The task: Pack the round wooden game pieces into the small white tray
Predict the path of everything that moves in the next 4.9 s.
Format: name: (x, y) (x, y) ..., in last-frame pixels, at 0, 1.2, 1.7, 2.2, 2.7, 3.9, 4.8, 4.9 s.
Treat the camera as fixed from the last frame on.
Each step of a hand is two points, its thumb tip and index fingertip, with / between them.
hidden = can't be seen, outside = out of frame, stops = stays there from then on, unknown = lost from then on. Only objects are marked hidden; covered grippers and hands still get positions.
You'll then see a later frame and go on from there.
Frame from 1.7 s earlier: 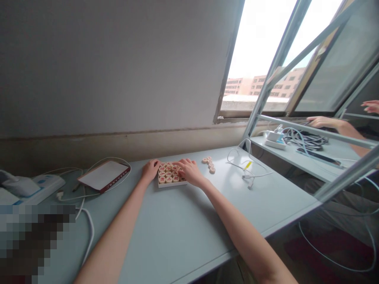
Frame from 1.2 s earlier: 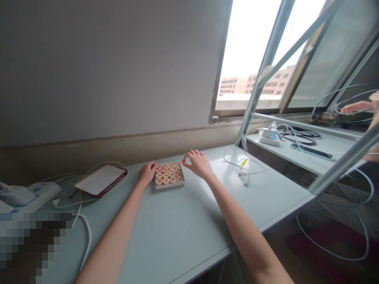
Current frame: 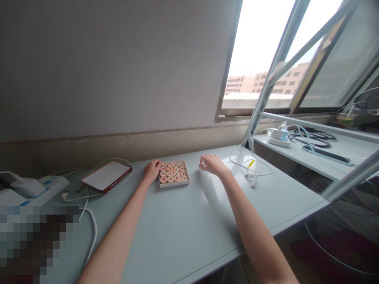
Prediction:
small white tray: (174, 174) (174, 174) (177, 180) stops
right hand: (201, 165)/(200, 164) (210, 169)/(205, 166) (178, 173)/(173, 168) (183, 165)/(183, 162) (193, 163)/(190, 160) (182, 180)/(178, 175) (197, 165)/(194, 160) (198, 166)/(194, 161)

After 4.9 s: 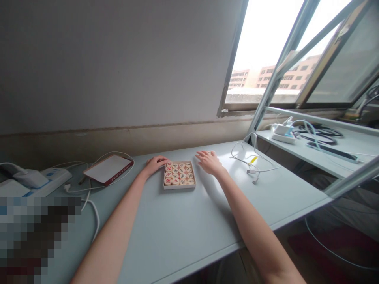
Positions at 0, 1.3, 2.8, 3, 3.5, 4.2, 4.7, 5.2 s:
right hand: (200, 161)/(196, 156) (209, 164)/(207, 161) (200, 155)/(200, 152) (187, 164)/(183, 159) (174, 174)/(172, 169) (184, 172)/(179, 167) (188, 168)/(187, 164) (185, 174)/(182, 170)

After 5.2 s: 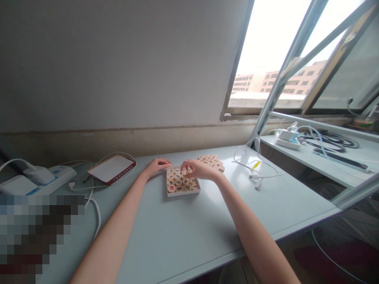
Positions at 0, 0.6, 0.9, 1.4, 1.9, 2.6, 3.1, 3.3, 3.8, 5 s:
round wooden game piece: (172, 189) (172, 186) (205, 167) hidden hidden hidden hidden hidden hidden hidden
right hand: (186, 177)/(183, 172) (178, 188)/(174, 182) (205, 172)/(203, 168) (190, 170)/(189, 168) (189, 169)/(192, 168) (189, 169)/(191, 167) (197, 158)/(199, 158) (196, 161)/(196, 160) (197, 161)/(198, 162) (187, 173)/(190, 172)

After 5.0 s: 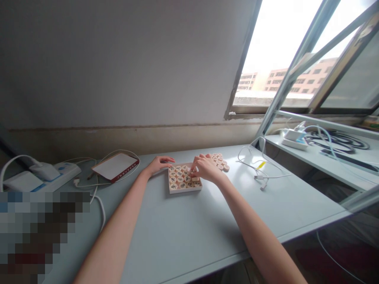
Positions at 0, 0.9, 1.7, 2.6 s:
right hand: (190, 172)/(193, 170) (195, 179)/(189, 174) (204, 167)/(205, 167) (199, 186)/(195, 182)

